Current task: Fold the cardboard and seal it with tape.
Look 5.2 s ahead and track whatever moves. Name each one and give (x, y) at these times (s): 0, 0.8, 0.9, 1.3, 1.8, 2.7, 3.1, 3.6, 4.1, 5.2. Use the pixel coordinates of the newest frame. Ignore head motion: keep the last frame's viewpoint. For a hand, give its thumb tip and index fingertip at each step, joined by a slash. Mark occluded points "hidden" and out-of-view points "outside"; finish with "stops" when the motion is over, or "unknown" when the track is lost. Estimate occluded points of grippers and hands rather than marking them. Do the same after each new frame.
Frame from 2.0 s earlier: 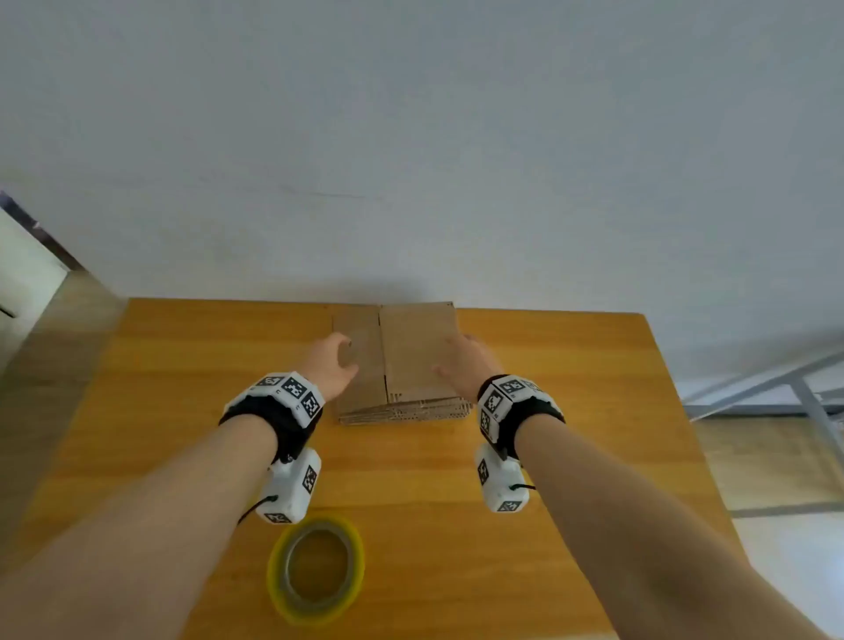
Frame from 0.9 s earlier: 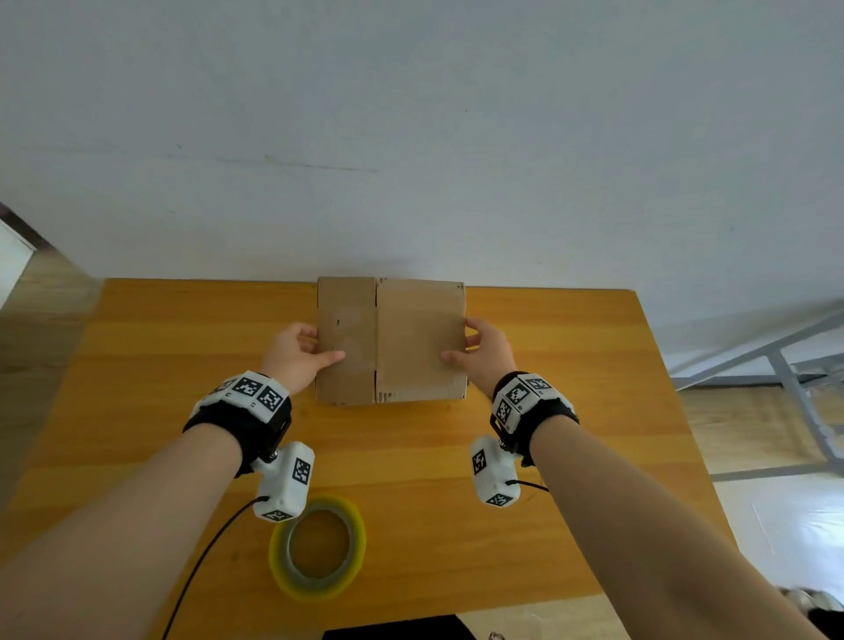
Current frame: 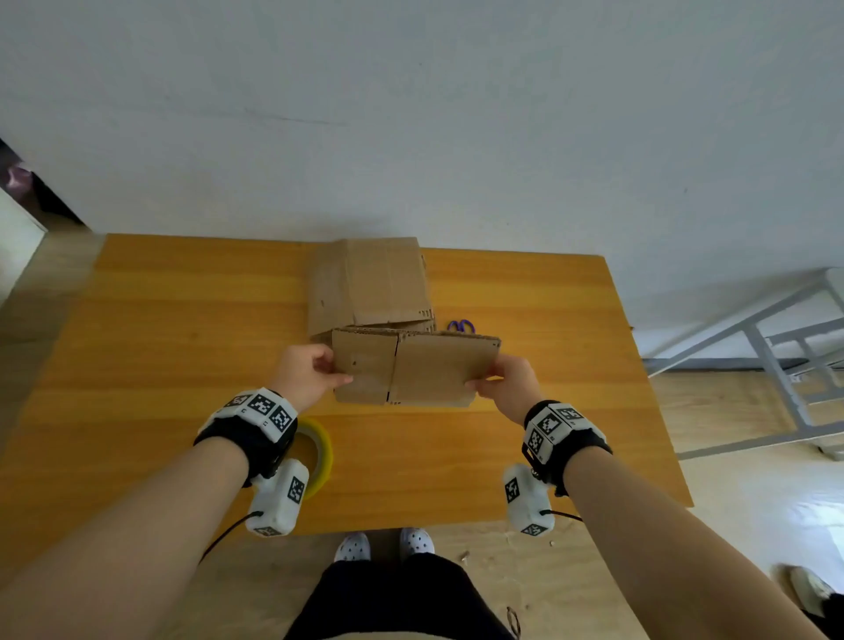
small brown cardboard box: (414, 368) (431, 375) (433, 376) (431, 379) (432, 381) (426, 385) (429, 383) (429, 388) (428, 388) (428, 374)
left hand: (351, 381)/(341, 373) (365, 385)/(369, 372) (364, 376)/(374, 369) (372, 371)/(383, 364) (377, 367)/(389, 363) (389, 392)/(377, 356) (391, 385)/(383, 339) (387, 389)/(395, 352) (385, 373)/(398, 356) (383, 370)/(396, 356)
right hand: (471, 382)/(468, 367) (486, 390)/(482, 381) (481, 393)/(476, 382) (484, 404)/(467, 393) (486, 366)/(473, 372) (454, 387)/(460, 366) (465, 373)/(471, 350) (453, 405)/(464, 348) (452, 392)/(457, 358) (427, 388)/(411, 347)

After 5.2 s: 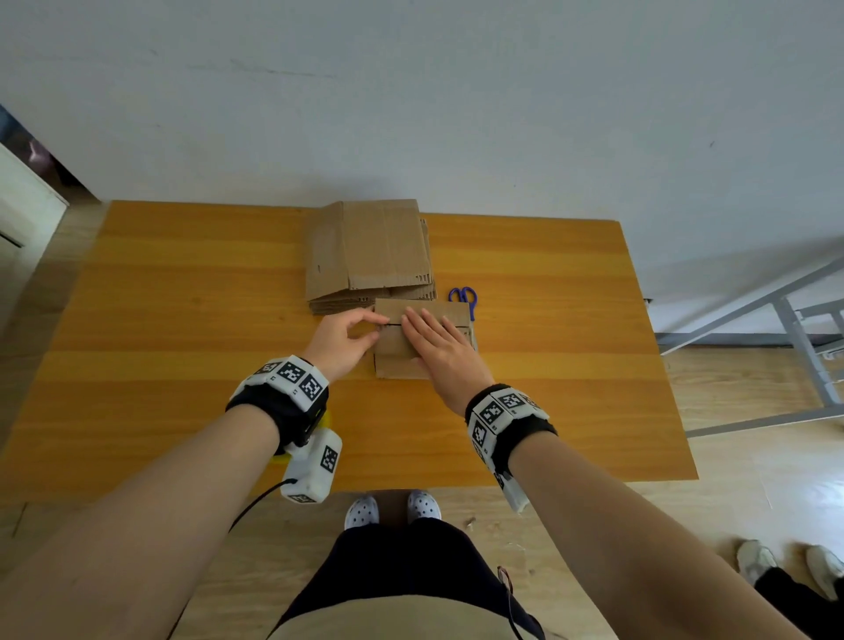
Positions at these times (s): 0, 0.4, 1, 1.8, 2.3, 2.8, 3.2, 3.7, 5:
yellow tape roll: (320, 422) (320, 422) (286, 418) (338, 321) (371, 301) (386, 296) (393, 297) (388, 302) (384, 280)
left hand: (376, 334)/(389, 321) (344, 397)/(343, 385) (297, 447)/(300, 433) (333, 340)/(347, 304) (372, 303)/(389, 281) (399, 294)/(415, 281) (413, 299)/(416, 285) (375, 337)/(369, 314) (364, 276)/(359, 255)
right hand: (421, 353)/(404, 311) (428, 353)/(404, 312) (418, 350)/(405, 313) (420, 347)/(401, 308) (414, 345)/(405, 312) (416, 306)/(409, 302) (414, 304)/(411, 310) (430, 304)/(425, 312) (428, 301)/(436, 316)

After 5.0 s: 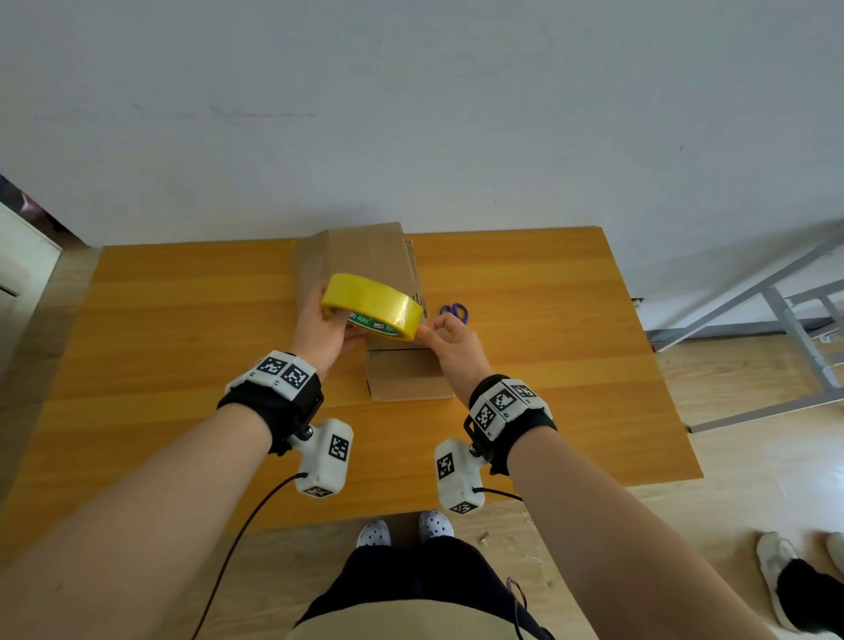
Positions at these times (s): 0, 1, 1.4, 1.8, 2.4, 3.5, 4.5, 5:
yellow tape roll: (373, 306) (377, 319) (389, 317) (397, 318) (409, 324) stops
left hand: (353, 304)/(347, 284) (368, 329)/(370, 321) (385, 314)/(387, 309) (395, 321)/(393, 314) (405, 324)/(397, 316) (399, 330)/(393, 322) (396, 329)/(385, 324) (386, 325)/(384, 310)
right hand: (417, 323)/(426, 338) (449, 327)/(456, 334) (454, 327)/(463, 333) (468, 333)/(477, 337) (492, 358)/(492, 365) (468, 353)/(465, 377) (435, 387)/(460, 313) (430, 386)/(451, 318)

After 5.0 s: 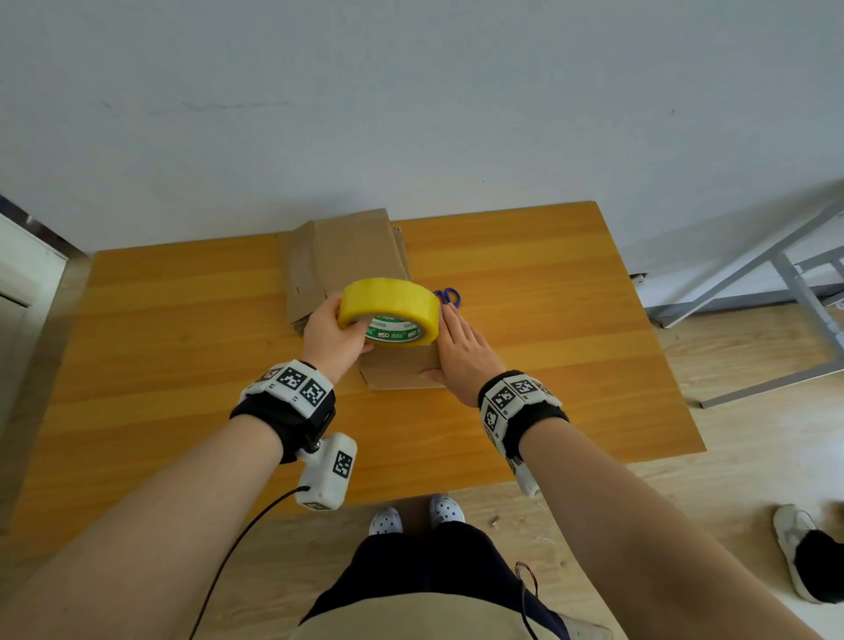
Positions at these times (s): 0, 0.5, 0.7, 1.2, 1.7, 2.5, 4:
small brown cardboard box: (406, 352) (402, 348) (402, 347) (395, 348) (400, 346) (398, 345) (406, 335)
yellow tape roll: (389, 311) (318, 316) (322, 314) (315, 316) (314, 314) (316, 323) (306, 355)
left hand: (370, 311)/(368, 297) (290, 319)/(290, 304) (292, 318)/(292, 301) (281, 319)/(285, 302) (284, 320)/(283, 299) (288, 331)/(286, 308) (331, 342)/(327, 332)
right hand: (420, 371)/(438, 302) (415, 368)/(430, 299) (415, 372)/(430, 291) (391, 373)/(391, 297) (396, 372)/(400, 298) (396, 371)/(398, 299) (371, 369)/(363, 302)

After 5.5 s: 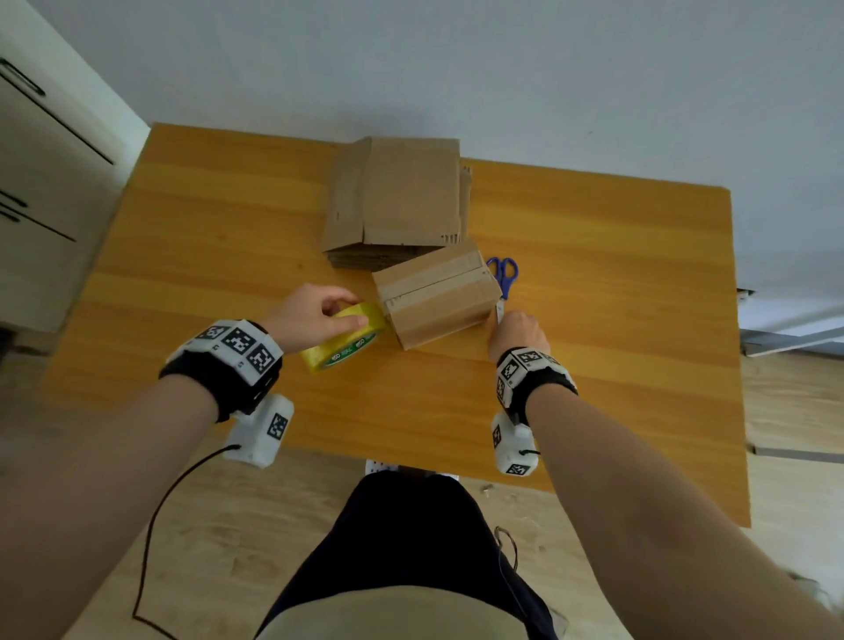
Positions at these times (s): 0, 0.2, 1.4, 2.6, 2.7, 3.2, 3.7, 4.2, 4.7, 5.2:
yellow tape roll: (343, 337) (343, 336) (339, 328) (320, 326) (319, 326) (314, 325) (313, 323) (315, 324) (322, 321) (327, 306)
blue-handled scissors: (502, 284) (501, 308) (448, 359) (393, 383) (394, 378) (370, 358) (367, 353) (370, 350) (372, 349) (377, 346)
left hand: (366, 316)/(363, 300) (368, 317)/(364, 300) (364, 311)/(371, 298) (341, 311)/(359, 293) (340, 309)/(358, 294) (342, 310)/(356, 293) (341, 307)/(351, 291) (349, 307)/(357, 292) (360, 303)/(360, 284) (358, 307)/(359, 288)
right hand: (505, 334)/(508, 333) (495, 352)/(491, 360) (480, 349)/(475, 323) (392, 398)/(393, 390) (389, 382)/(390, 384) (369, 354)/(370, 363) (366, 353)/(366, 356) (372, 355)/(372, 359) (372, 358)/(374, 356) (377, 356)/(377, 352)

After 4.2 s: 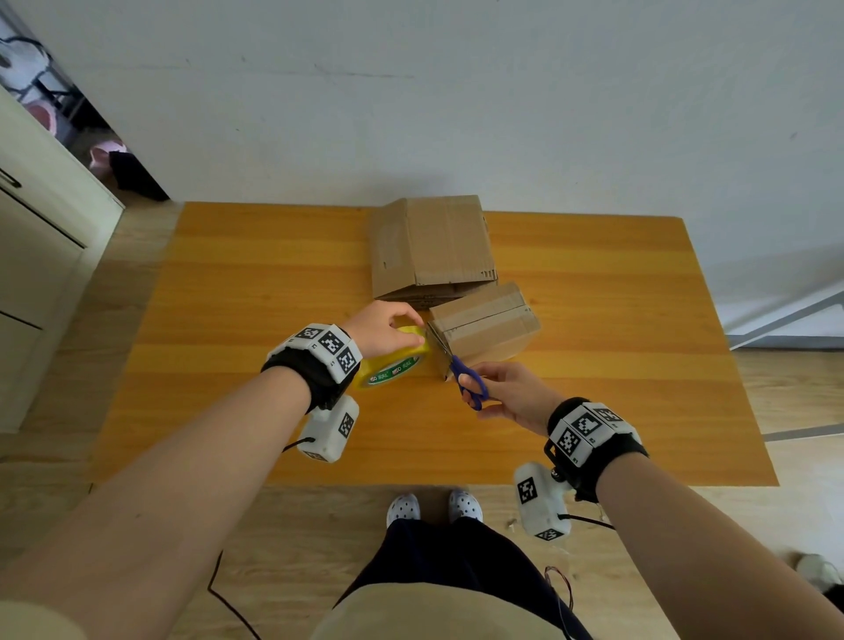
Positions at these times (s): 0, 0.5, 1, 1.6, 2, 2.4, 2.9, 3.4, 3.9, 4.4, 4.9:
yellow tape roll: (393, 358) (395, 356) (396, 342) (391, 351) (394, 351) (390, 349) (386, 355) (384, 359) (385, 356) (389, 347) (392, 334)
right hand: (457, 376)/(454, 380) (456, 379)/(455, 378) (459, 377)/(455, 374) (451, 363)/(448, 370) (452, 360)/(450, 375) (452, 355)/(453, 376) (452, 364)/(445, 388) (441, 360)/(436, 380) (444, 365)/(437, 378) (449, 372)/(448, 376) (448, 377)/(449, 381)

